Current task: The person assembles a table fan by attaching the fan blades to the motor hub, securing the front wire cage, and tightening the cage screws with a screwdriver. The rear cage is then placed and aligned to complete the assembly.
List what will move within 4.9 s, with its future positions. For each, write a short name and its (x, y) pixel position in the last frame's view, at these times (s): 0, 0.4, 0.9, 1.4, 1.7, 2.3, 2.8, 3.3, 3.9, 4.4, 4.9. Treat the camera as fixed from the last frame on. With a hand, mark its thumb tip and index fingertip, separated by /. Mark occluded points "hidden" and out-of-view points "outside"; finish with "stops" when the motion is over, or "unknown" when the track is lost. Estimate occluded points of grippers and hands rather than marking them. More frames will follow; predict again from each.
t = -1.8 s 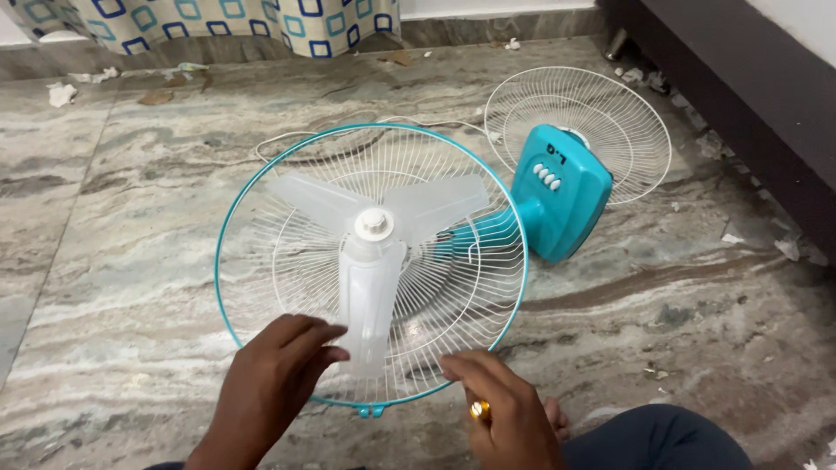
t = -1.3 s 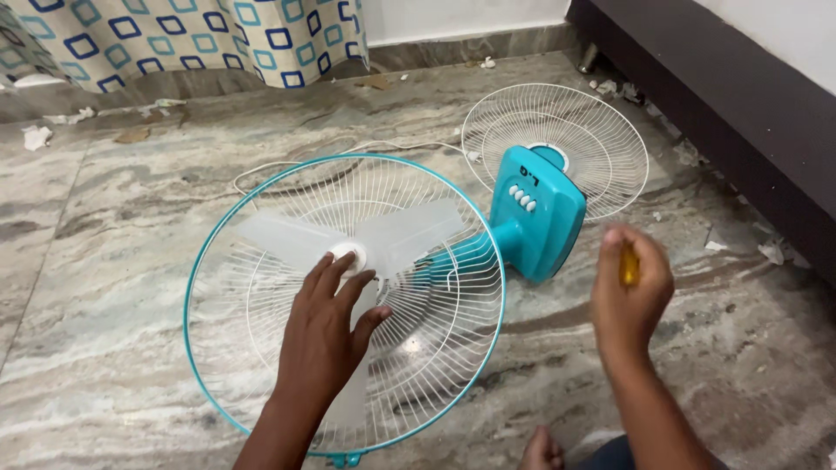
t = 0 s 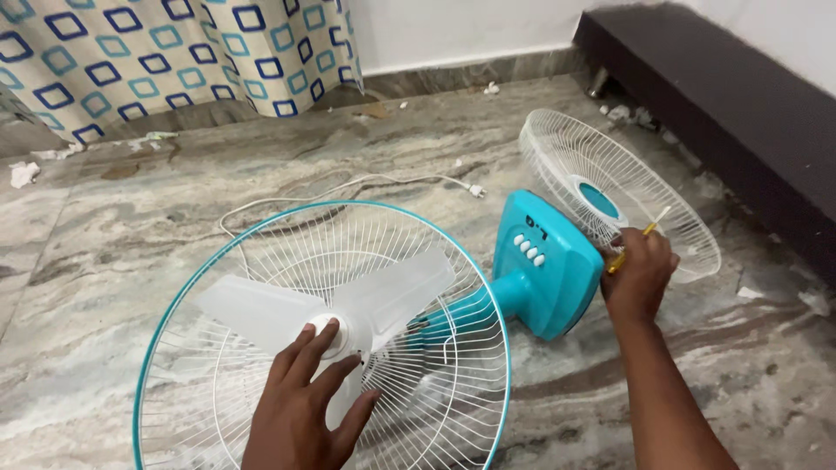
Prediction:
white wire fan grille with teal badge: (607, 198) (683, 167) (483, 197) (181, 339) (303, 320) (337, 345) (295, 333) (327, 341) (335, 343) (327, 324) (323, 328)
yellow-handled screwdriver: (632, 244) (767, 184) (680, 316) (798, 192) (553, 258) (559, 304) (545, 326) (553, 334) (544, 336) (517, 367) (513, 362)
left hand: (374, 397)/(358, 354) (375, 401)/(355, 362) (317, 384)/(266, 327) (75, 380)/(95, 334) (147, 411)/(146, 376) (125, 389)/(101, 373) outside/(46, 434) (29, 461)/(123, 420) (98, 423)/(133, 430) (121, 433)/(161, 426) (159, 435)/(145, 435)
right hand: (607, 258)/(620, 240) (692, 202)/(730, 173) (568, 327)/(588, 263) (579, 93)/(547, 66) (487, 233)/(485, 242) (506, 277)/(516, 301) (511, 300)/(493, 283) (518, 326)/(517, 290) (502, 330)/(513, 300) (475, 352)/(495, 327) (481, 343)/(501, 343)

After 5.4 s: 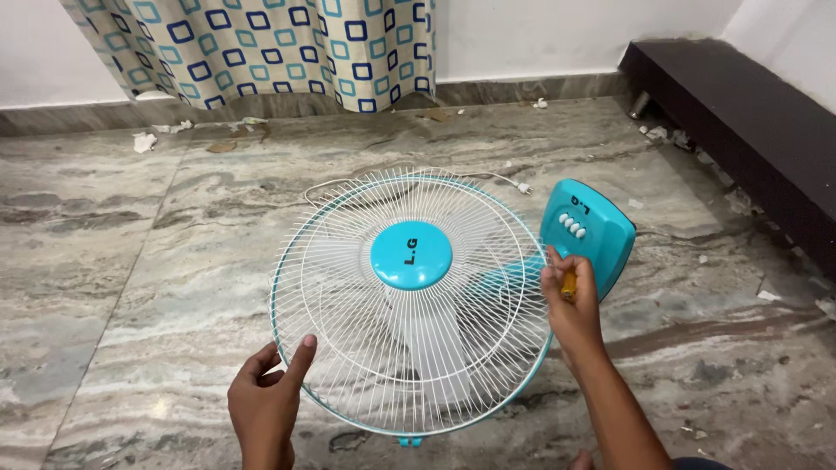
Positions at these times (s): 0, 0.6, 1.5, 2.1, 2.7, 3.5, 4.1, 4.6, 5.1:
yellow-handled screwdriver: (568, 282) (577, 302) (569, 321) (570, 322) (559, 310) (575, 313) (581, 312) (582, 310) (565, 302)
left hand: (313, 343)/(281, 354) (311, 355)/(283, 370) (316, 370)/(278, 358) (323, 378)/(288, 351) (326, 370)/(271, 337) (339, 367)/(278, 340) (330, 367)/(273, 345) (335, 369)/(274, 350) (319, 357)/(263, 345)
right hand: (544, 268)/(555, 270) (557, 282)/(564, 290) (535, 305)/(555, 301) (534, 306)/(559, 303) (524, 300)/(547, 290) (533, 302)/(563, 292) (558, 293)/(564, 294) (553, 301)/(566, 295) (533, 292)/(550, 284)

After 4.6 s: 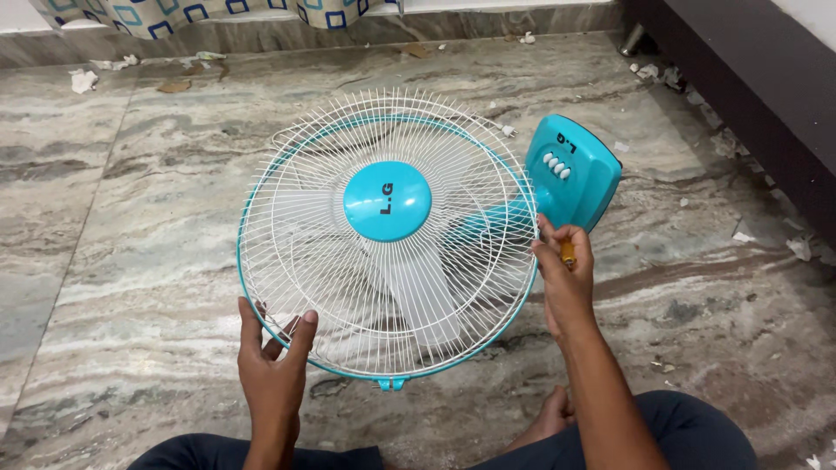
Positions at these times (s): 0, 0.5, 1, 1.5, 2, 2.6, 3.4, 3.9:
white wire fan grille with teal badge: (388, 208) (386, 205) (387, 208) (391, 209) (392, 206) (389, 210) (385, 226) (387, 225)
yellow-handled screwdriver: (567, 252) (551, 243) (553, 243) (567, 249) (558, 250) (572, 227) (537, 155) (521, 152)
left hand: (312, 315)/(247, 299) (295, 305)/(235, 294) (286, 292)/(242, 270) (273, 288)/(219, 267) (281, 283)/(220, 257) (280, 289)/(245, 277) (266, 305)/(220, 289) (263, 302)/(232, 281)
right hand: (537, 244)/(551, 237) (518, 234)/(535, 226) (515, 233)/(540, 224) (532, 229)/(552, 230) (530, 230)/(546, 232) (549, 207)/(553, 214) (508, 166)/(505, 162) (502, 167)/(497, 168)

